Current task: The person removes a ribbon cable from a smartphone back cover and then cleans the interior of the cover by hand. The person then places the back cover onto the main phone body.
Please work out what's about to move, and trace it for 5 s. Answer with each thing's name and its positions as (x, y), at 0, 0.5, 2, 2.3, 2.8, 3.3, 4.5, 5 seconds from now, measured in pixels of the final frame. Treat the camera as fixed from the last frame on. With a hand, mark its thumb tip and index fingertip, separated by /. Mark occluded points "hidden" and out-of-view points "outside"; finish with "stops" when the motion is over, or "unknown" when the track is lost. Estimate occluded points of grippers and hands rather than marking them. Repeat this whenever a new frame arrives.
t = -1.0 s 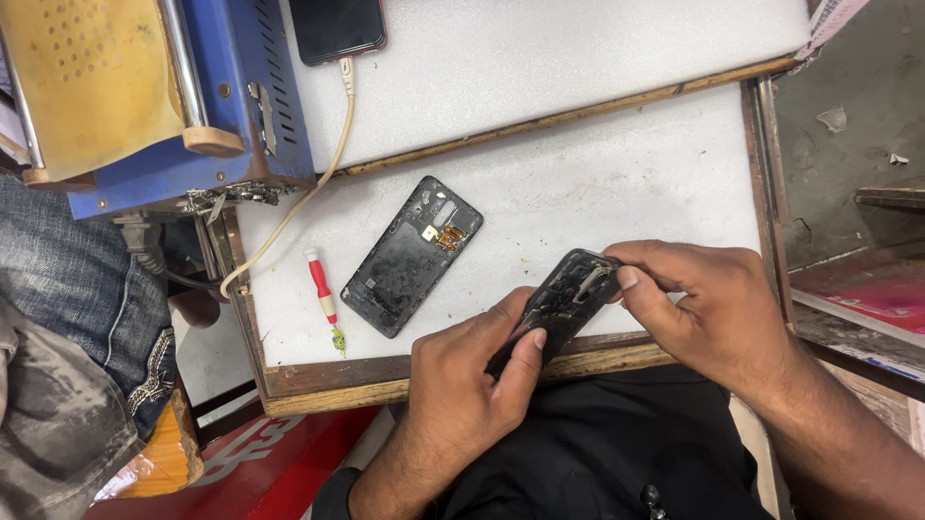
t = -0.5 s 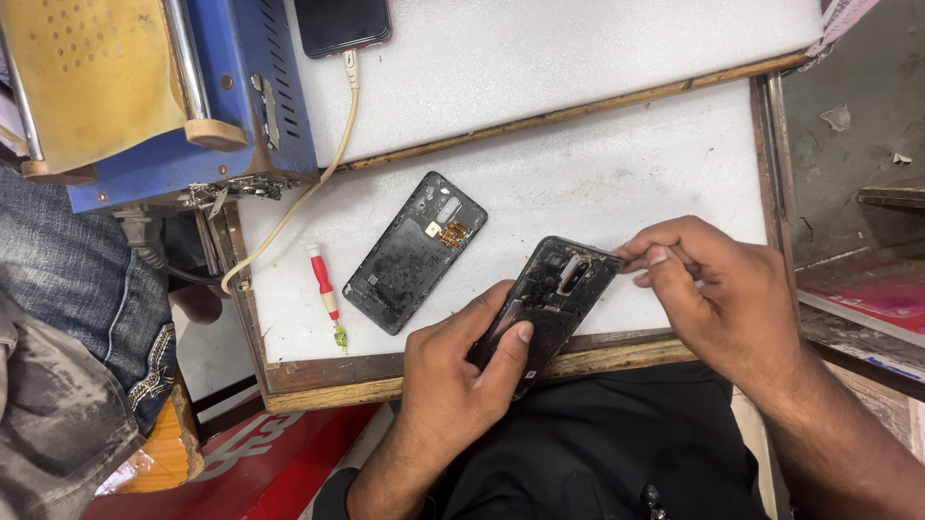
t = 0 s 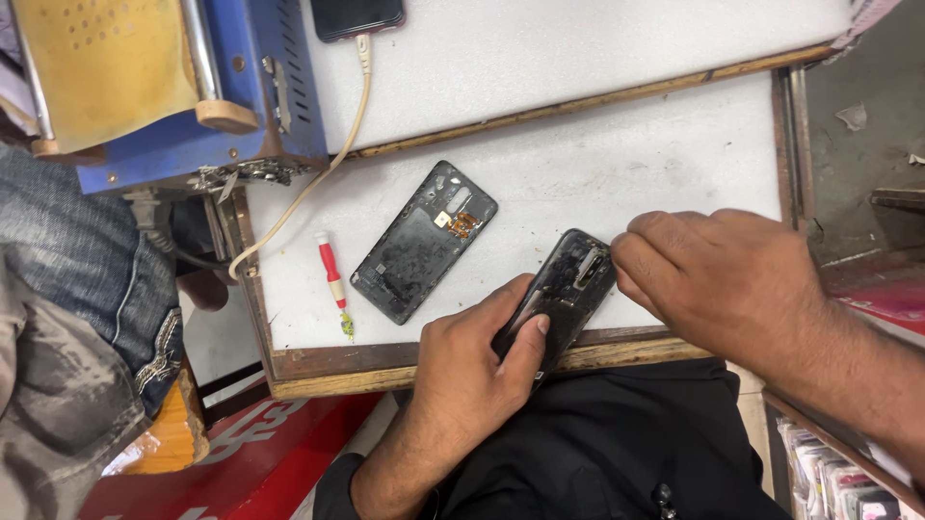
black smartphone body: (558, 303) (545, 297) (555, 307) (575, 293) (439, 256) (600, 243) (582, 257) (582, 257)
black phone back cover: (423, 241) (423, 241) (423, 241) (423, 241) (423, 241) (423, 241) (403, 246) (501, 241)
left hand: (540, 321)/(531, 277) (524, 307)/(512, 263) (533, 317)/(532, 272) (546, 315)/(544, 268) (426, 271)/(404, 225) (561, 267)/(540, 205) (375, 282)/(407, 225) (481, 308)/(486, 239)
right hand: (616, 275)/(636, 251) (652, 246)/(651, 236) (637, 274)/(631, 249) (659, 257)/(653, 237) (654, 324)/(627, 278) (631, 255)/(614, 211) (641, 280)/(626, 254) (653, 281)/(640, 257)

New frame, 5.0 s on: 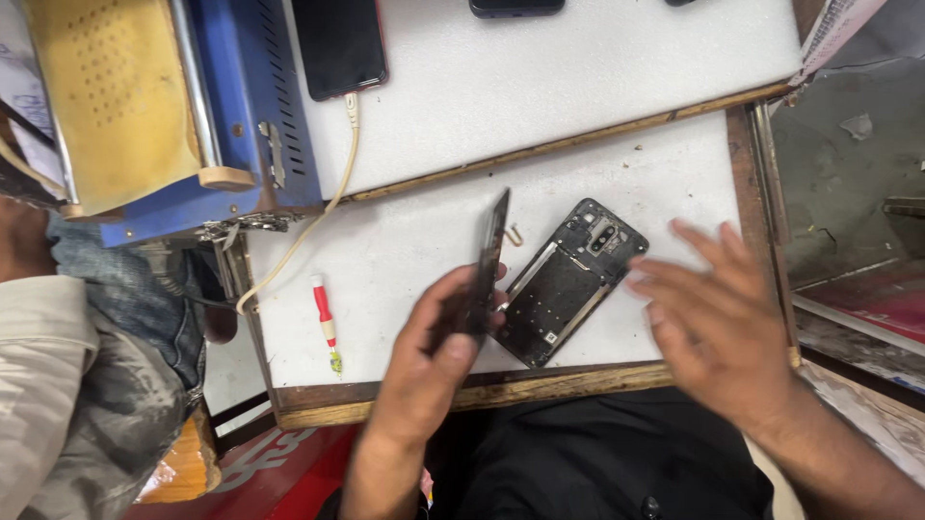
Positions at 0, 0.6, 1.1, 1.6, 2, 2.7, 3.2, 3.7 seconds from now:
black smartphone body: (568, 283) (568, 283) hidden hidden hidden (588, 280) (569, 299) (532, 304)
black phone back cover: (490, 272) (571, 286) (572, 282) (574, 277) (581, 273) (590, 280) (571, 309) (534, 303)
left hand: (471, 337)/(479, 268) (568, 347)/(538, 275) (587, 334)/(553, 279) (590, 335)/(559, 280) (604, 330)/(571, 276) (566, 316)/(540, 271) (503, 329)/(494, 296) (482, 307)/(489, 291)
right hand: (643, 305)/(629, 282) (708, 269)/(697, 263) (678, 275)/(673, 264) (628, 303)/(619, 263) (630, 299)/(622, 258) (614, 295)/(643, 203) (654, 280)/(638, 277) (595, 307)/(573, 311)

